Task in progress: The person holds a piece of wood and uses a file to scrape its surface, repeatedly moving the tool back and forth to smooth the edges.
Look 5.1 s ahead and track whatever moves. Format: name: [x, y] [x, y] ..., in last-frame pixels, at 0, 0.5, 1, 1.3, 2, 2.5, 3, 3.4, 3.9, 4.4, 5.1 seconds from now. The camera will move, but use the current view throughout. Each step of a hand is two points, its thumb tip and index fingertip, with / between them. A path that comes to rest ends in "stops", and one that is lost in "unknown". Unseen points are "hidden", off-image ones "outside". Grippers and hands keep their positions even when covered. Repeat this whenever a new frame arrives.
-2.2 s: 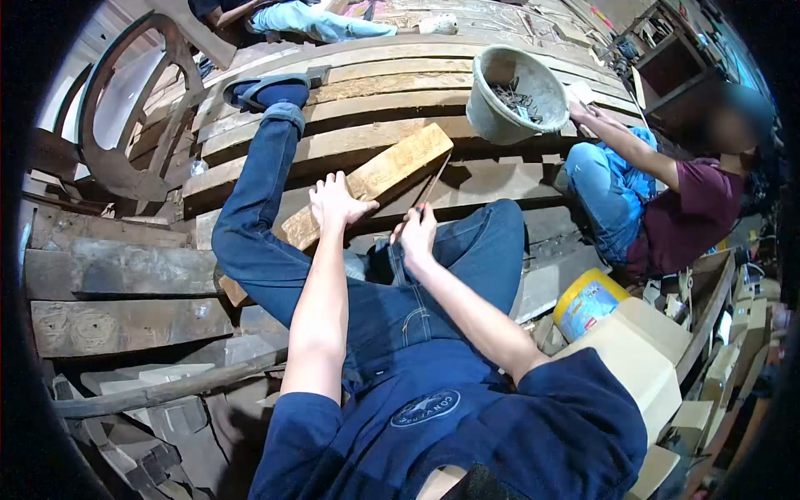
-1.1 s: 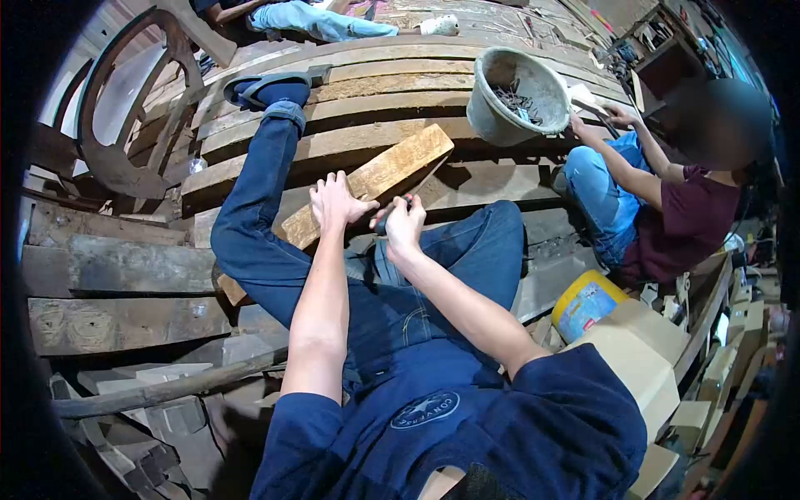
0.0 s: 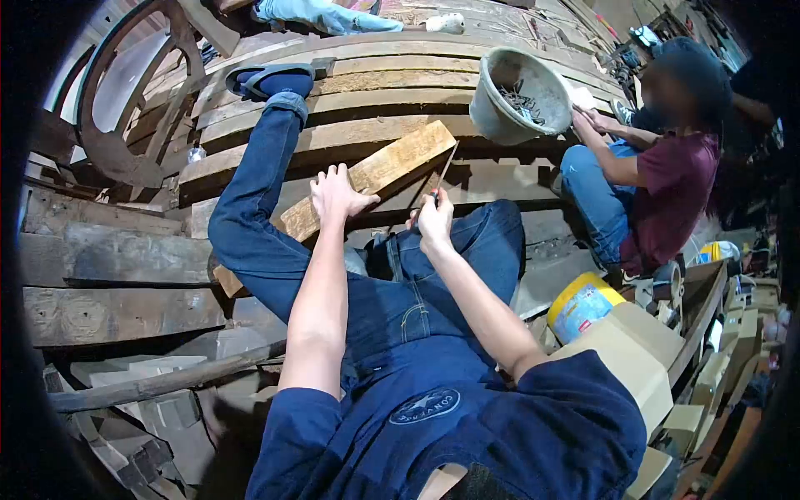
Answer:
metal file with red and black handle: [441, 177] [440, 174] [445, 165] [442, 175] [452, 161] [457, 190] [452, 196] stops
left hand: [375, 201]/[340, 166] [375, 201]/[340, 167] [375, 200]/[342, 169] [374, 199]/[341, 167] [374, 200]/[341, 168] [380, 190]/[344, 173] [373, 184]/[344, 174] [375, 185]/[343, 175] [374, 184]/[345, 176] [376, 210]/[344, 174] [393, 196]/[379, 158]
right hand: [426, 194]/[427, 192] [423, 189]/[424, 183] [429, 173]/[429, 171] [424, 188]/[426, 182] [438, 176]/[441, 172] [448, 211]/[458, 205] [443, 216]/[451, 209] [441, 219]/[450, 211] [439, 219]/[447, 212] [439, 218]/[445, 210] [449, 213]/[455, 210]

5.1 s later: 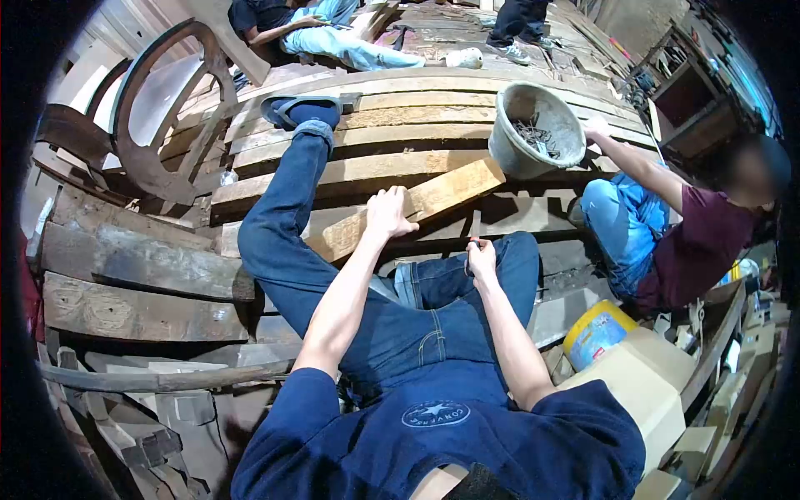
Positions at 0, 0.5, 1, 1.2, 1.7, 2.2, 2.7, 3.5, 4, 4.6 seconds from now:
metal file with red and black handle: [475, 229] [477, 228] [498, 228] [504, 246] [471, 225] [424, 191] [429, 191] [438, 218] [439, 209] [441, 206]
left hand: [414, 227]/[402, 191] [411, 229]/[379, 196] stops
right hand: [468, 245]/[474, 241] [470, 242]/[473, 244] [502, 244]/[509, 250] [526, 267]/[534, 272] [492, 256]/[498, 252] [430, 223]/[441, 223] [435, 227]/[445, 226] [444, 261]/[455, 258] [447, 249]/[456, 247] [447, 247]/[458, 244]

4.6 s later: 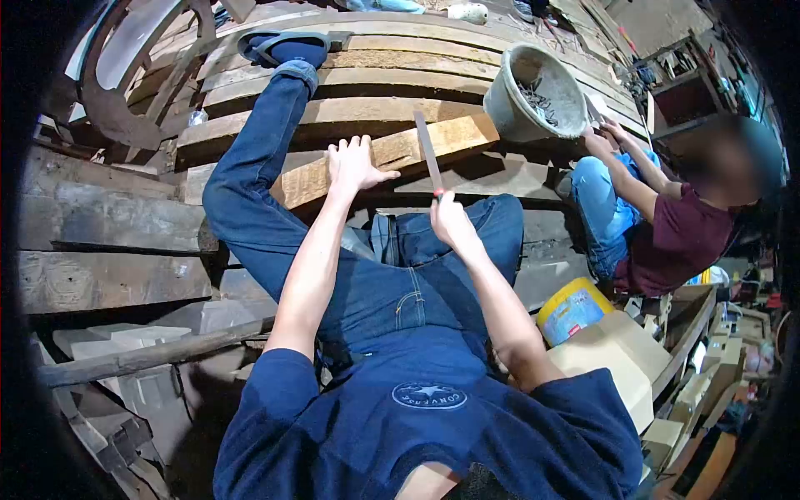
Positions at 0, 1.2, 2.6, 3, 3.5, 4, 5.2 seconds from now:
metal file with red and black handle: [430, 157] [437, 142] [438, 170] [430, 136] [437, 140] [431, 168] [432, 170]
right hand: [432, 202]/[444, 201] [440, 182]/[450, 180] [441, 212]/[453, 210] [430, 174]/[442, 176] [438, 178]/[449, 179] [430, 208]/[440, 206] [431, 216]/[442, 212]

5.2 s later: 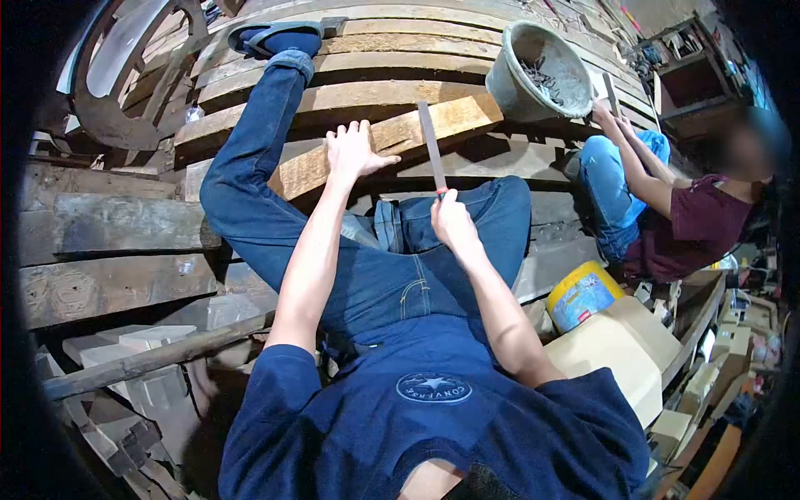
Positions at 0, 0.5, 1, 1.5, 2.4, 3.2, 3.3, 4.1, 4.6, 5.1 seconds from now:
metal file with red and black handle: [434, 154] [425, 143] [425, 123] [430, 130] [443, 155] [438, 133] [436, 126] [451, 149] [447, 121] [449, 113]
right hand: [435, 201]/[446, 196] [432, 189]/[444, 186] [431, 162]/[437, 152] [433, 168]/[441, 169] [448, 193]/[457, 196] [439, 170]/[447, 174] [438, 163]/[446, 168] [452, 188]/[460, 191] [446, 154]/[451, 159] [451, 145]/[456, 152]

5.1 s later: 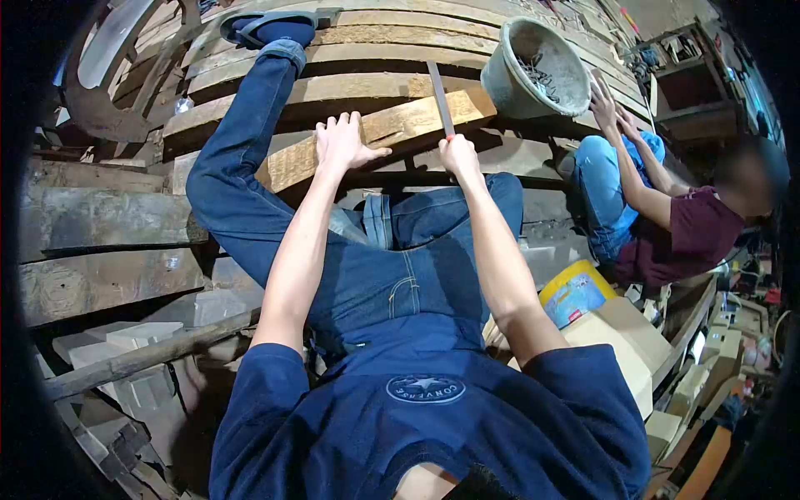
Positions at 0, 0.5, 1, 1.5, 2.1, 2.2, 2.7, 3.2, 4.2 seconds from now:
metal file with red and black handle: [442, 107] [452, 126] [457, 114] [460, 128] [443, 106] [446, 113] [439, 103] [478, 114] [443, 131]
right hand: [443, 140]/[449, 147] [449, 160]/[455, 165] [464, 150]/[472, 150] [473, 167]/[470, 175] [446, 139]/[456, 140] [449, 150]/[460, 150] [444, 137]/[456, 138] [476, 155]/[483, 157] [447, 172]/[458, 169]

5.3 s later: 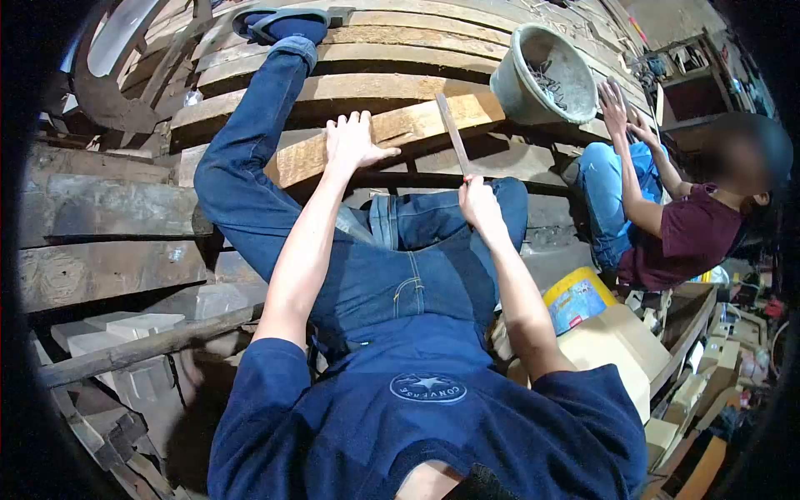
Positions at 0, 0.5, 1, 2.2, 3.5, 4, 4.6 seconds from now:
metal file with red and black handle: [456, 140] [452, 141] [441, 120] [455, 141] [463, 132] [466, 139] [467, 132]
right hand: [461, 185]/[471, 183] [456, 187]/[466, 182] [448, 158]/[458, 159] [457, 188]/[468, 188] [467, 176]/[477, 174] [469, 185]/[479, 183] [474, 174]/[482, 172]

